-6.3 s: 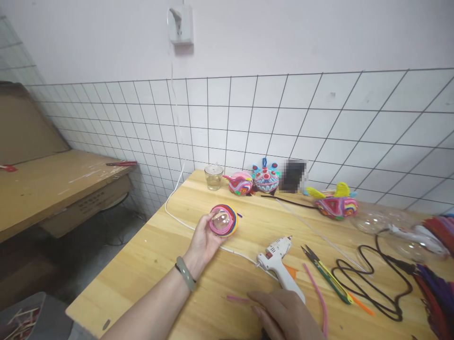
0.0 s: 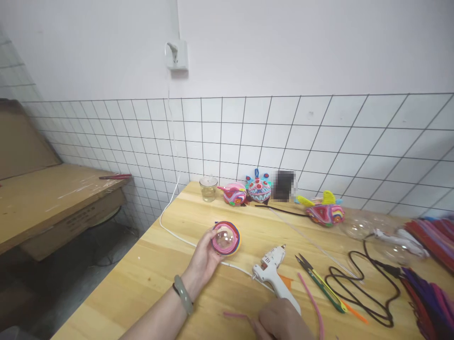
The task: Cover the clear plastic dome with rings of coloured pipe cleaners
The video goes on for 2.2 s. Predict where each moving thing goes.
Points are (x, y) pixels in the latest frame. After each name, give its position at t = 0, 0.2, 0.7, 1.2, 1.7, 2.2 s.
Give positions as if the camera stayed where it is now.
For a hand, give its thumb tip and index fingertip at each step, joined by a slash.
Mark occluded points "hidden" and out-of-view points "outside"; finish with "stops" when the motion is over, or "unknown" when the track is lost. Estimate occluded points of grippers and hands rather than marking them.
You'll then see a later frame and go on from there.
clear plastic dome with coloured rings: (226, 238) (226, 238) (229, 241) (236, 257) stops
white hot glue gun: (271, 273) (271, 273) (271, 271) (269, 259) stops
long pink pipe cleaner: (314, 304) (314, 304) (314, 304) (314, 304) (314, 304) (319, 330)
left hand: (219, 230)/(221, 228) (218, 230)/(221, 228) (222, 233)/(224, 232) (231, 245)/(235, 244) (231, 244)/(235, 243) (232, 242)/(235, 240)
right hand: (255, 314)/(266, 339) (260, 297)/(270, 321) (281, 292)/(286, 295) (277, 276)/(283, 281) (303, 255)/(299, 264) (306, 280)/(302, 289)

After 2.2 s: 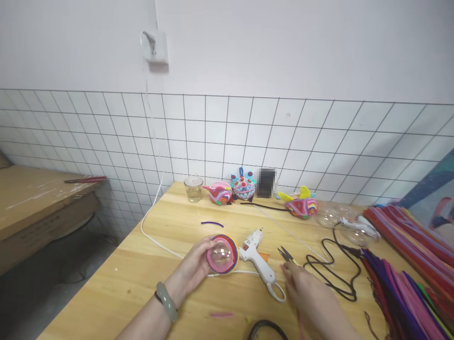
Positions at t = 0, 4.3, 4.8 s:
clear plastic dome with coloured rings: (222, 254) (219, 244) (227, 252)
long pink pipe cleaner: (299, 316) hidden (307, 299)
left hand: (218, 243)/(221, 240) (222, 244)/(217, 228) (235, 272)/(224, 235)

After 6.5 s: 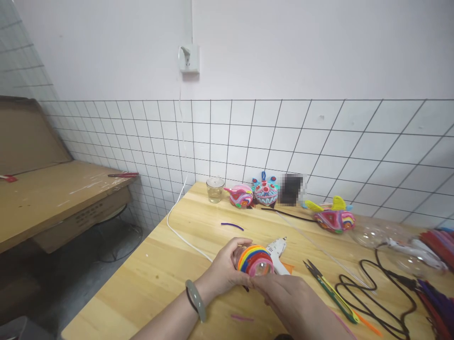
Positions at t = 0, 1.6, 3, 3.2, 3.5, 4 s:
clear plastic dome with coloured rings: (255, 263) (243, 247) (242, 244) (243, 246) (244, 247) (245, 254)
long purple pipe cleaner: hidden hidden outside outside outside (301, 247)
left hand: (259, 289)/(251, 245) (242, 240)/(244, 232) (243, 244)/(237, 227) (246, 249)/(238, 227) (245, 245)/(242, 230) (232, 235)/(245, 241)
right hand: (265, 286)/(251, 293) (322, 330)/(314, 338) outside/(449, 292) outside outside/(446, 269) (297, 257)/(288, 252)

